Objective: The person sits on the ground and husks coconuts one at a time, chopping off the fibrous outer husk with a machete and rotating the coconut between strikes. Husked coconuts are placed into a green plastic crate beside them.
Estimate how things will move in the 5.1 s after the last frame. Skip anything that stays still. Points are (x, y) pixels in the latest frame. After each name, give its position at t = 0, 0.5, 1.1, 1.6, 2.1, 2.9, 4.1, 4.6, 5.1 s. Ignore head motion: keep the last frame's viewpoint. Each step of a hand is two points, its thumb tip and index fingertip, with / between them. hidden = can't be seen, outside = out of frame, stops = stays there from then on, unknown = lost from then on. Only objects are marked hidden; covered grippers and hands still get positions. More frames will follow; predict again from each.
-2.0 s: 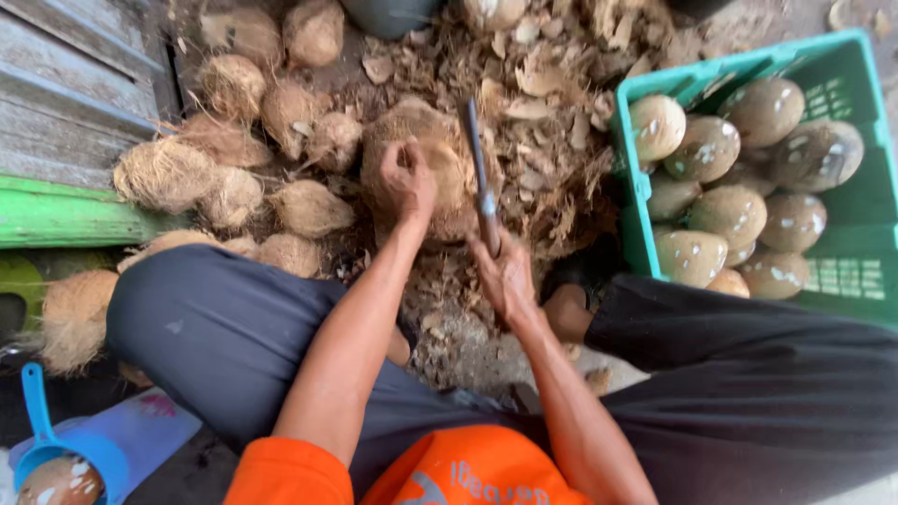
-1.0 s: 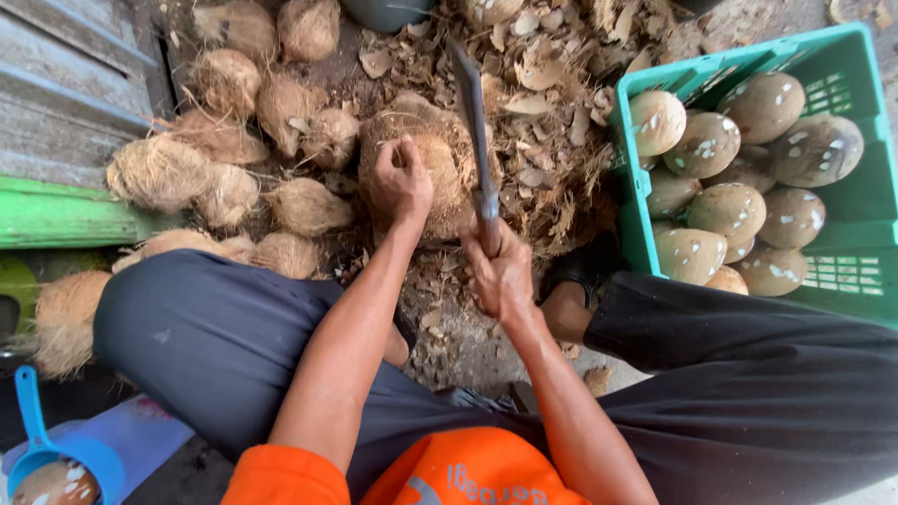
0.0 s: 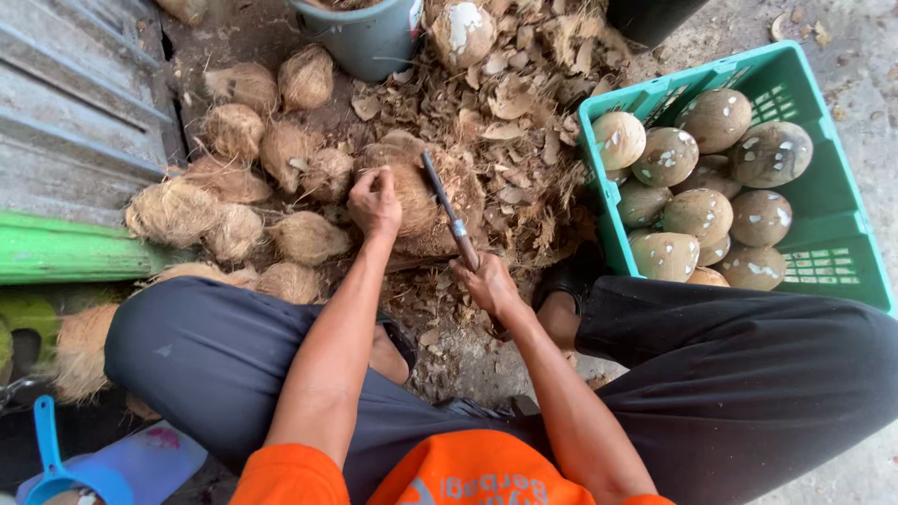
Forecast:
machete with wooden handle: (457, 227) (472, 229) (462, 229) (474, 204) (462, 237) (467, 223) (506, 197) (461, 224) (468, 224)
partly peeled brown coconut: (403, 199) (414, 201) (396, 201) (386, 205) (382, 200) (401, 196) (417, 197) stops
left hand: (387, 164)/(390, 173) (397, 169)/(402, 173) (405, 187)/(365, 172) (389, 186)/(346, 185) (373, 181)/(333, 180) (425, 201)/(367, 169) (393, 163)/(403, 182) (397, 162)/(405, 178) (415, 164)/(414, 175)
right hand: (452, 264)/(465, 279) (466, 270)/(479, 287) (454, 269)/(473, 286) (455, 245)/(468, 265) (470, 278)/(476, 285) (456, 258)/(466, 262) (477, 233)/(481, 250) (452, 246)/(455, 256) (460, 245)/(478, 266)

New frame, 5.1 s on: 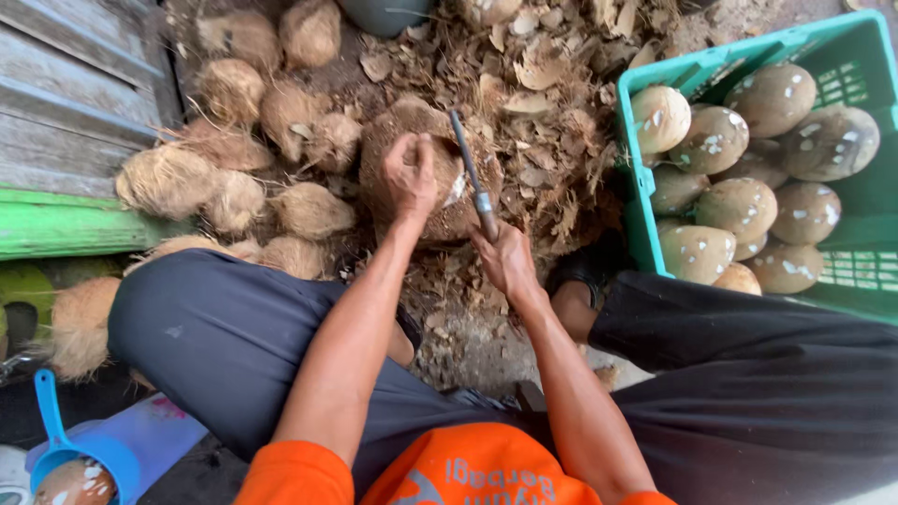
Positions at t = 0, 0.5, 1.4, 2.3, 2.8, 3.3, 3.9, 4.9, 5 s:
machete with wooden handle: (481, 201) (481, 213) (481, 201) (476, 205) (499, 194) (501, 188) (490, 205) (485, 216) (495, 198)
left hand: (427, 133)/(425, 144) (400, 129)/(397, 127) (407, 131)/(411, 148) (427, 143)/(398, 143) (413, 124)/(419, 142) (416, 133)/(422, 147) (416, 131)/(418, 141) (418, 136)/(412, 148) (424, 137)/(411, 150)

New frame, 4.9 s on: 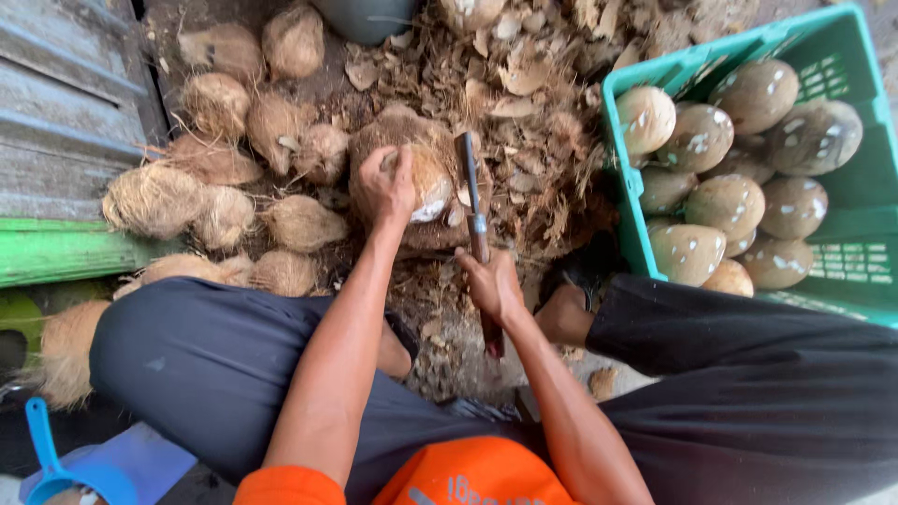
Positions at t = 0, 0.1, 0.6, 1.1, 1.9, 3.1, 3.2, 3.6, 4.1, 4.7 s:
machete with wooden handle: (477, 223) (486, 204) (473, 219) (481, 209) (474, 223) (466, 212) (482, 200) (476, 206) (467, 214) (479, 204)
right hand: (460, 247)/(467, 255) (466, 235)/(473, 250) (459, 243)/(472, 255) (465, 235)/(470, 251) (458, 248)/(470, 266) (450, 233)/(460, 252) (459, 231)/(465, 247) (455, 235)/(455, 247) (452, 231)/(468, 255) (460, 226)/(475, 240)

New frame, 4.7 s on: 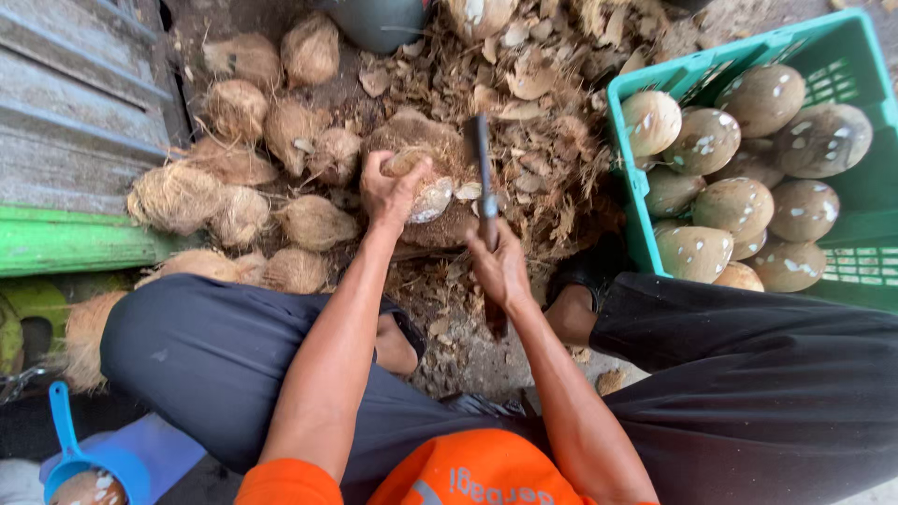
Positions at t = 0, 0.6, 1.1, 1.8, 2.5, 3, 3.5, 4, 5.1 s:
machete with wooden handle: (487, 205) (519, 199) (467, 213) (487, 205) (485, 216) (470, 223) (493, 203) (518, 197) (506, 202)
left hand: (432, 157)/(402, 155) (411, 145)/(408, 162) (411, 143)/(408, 162) (400, 156)/(401, 159) (409, 154)/(411, 160) (408, 157)/(407, 165) (395, 150)/(398, 163) (412, 147)/(411, 160) (419, 143)/(415, 164)
right hand: (468, 226)/(483, 240) (477, 221)/(486, 251) (461, 233)/(470, 252) (464, 235)/(477, 252) (467, 240)/(473, 258) (465, 255)/(466, 266) (476, 233)/(492, 256) (476, 227)/(483, 252) (472, 235)/(478, 257)

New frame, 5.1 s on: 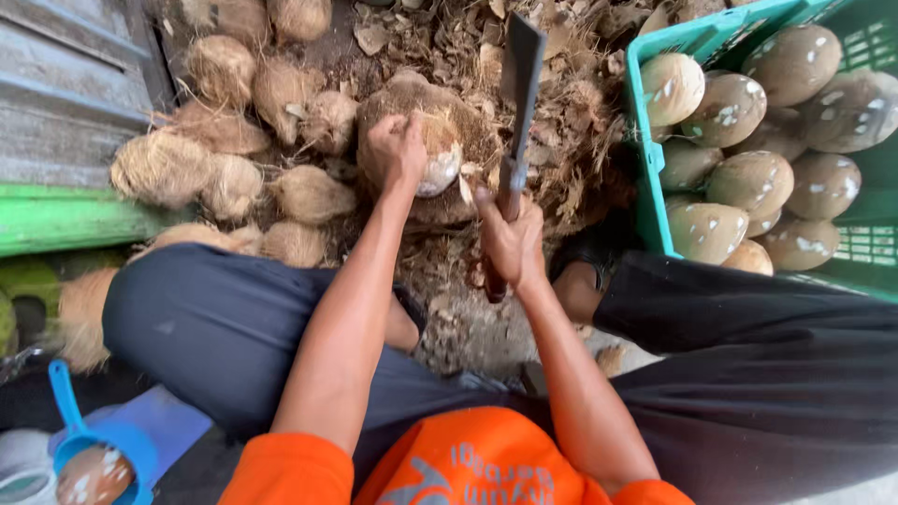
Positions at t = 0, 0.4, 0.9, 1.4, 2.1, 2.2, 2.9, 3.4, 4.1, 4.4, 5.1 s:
machete with wooden handle: (512, 173) (499, 181) (492, 180) (504, 180) (510, 170) (493, 194) (482, 184) (487, 192) (497, 189) (488, 198) (507, 180)
partly peeled brown coconut: (428, 156) (427, 153) (411, 155) (427, 159) (426, 158) (428, 161) (428, 162) (407, 159) (430, 161) stops
left hand: (420, 107)/(416, 130) (413, 117)/(409, 129) (387, 117)/(388, 118) (411, 118)/(412, 135) (410, 115)/(411, 128) (410, 118)/(410, 131) (407, 123)/(410, 139) (369, 114)/(377, 135) (421, 116)/(420, 129) (415, 117)/(419, 136) (404, 119)/(408, 133)
right hand: (476, 208)/(482, 230) (470, 207)/(478, 226) (472, 208)/(479, 216) (479, 203)/(486, 225) (482, 206)/(488, 221) (470, 214)/(472, 228) (467, 214)/(477, 236) (470, 225)/(483, 244) (476, 214)/(490, 239) (474, 213)/(479, 231) (478, 202)/(485, 215)

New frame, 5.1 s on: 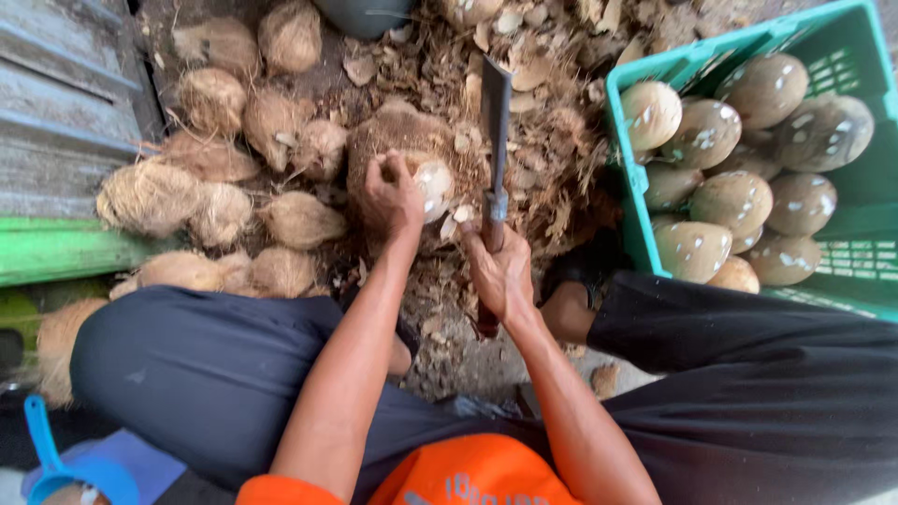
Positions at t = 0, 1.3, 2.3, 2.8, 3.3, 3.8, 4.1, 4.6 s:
machete with wooden handle: (495, 205) (484, 211) (501, 220) (476, 217) (475, 215) (480, 215) (479, 213) (475, 207)
left hand: (393, 148)/(397, 161) (399, 154)/(393, 168) (404, 138)/(414, 157) (405, 140)/(413, 154) (408, 146)/(414, 159) (409, 145)/(416, 158) (405, 138)/(412, 160) (413, 147)/(418, 155)
right hand: (467, 226)/(474, 240) (472, 244)/(482, 257) (470, 236)/(476, 246) (462, 235)/(476, 257) (465, 231)/(477, 250) (473, 243)/(486, 257) (458, 239)/(476, 257) (465, 240)/(468, 256)

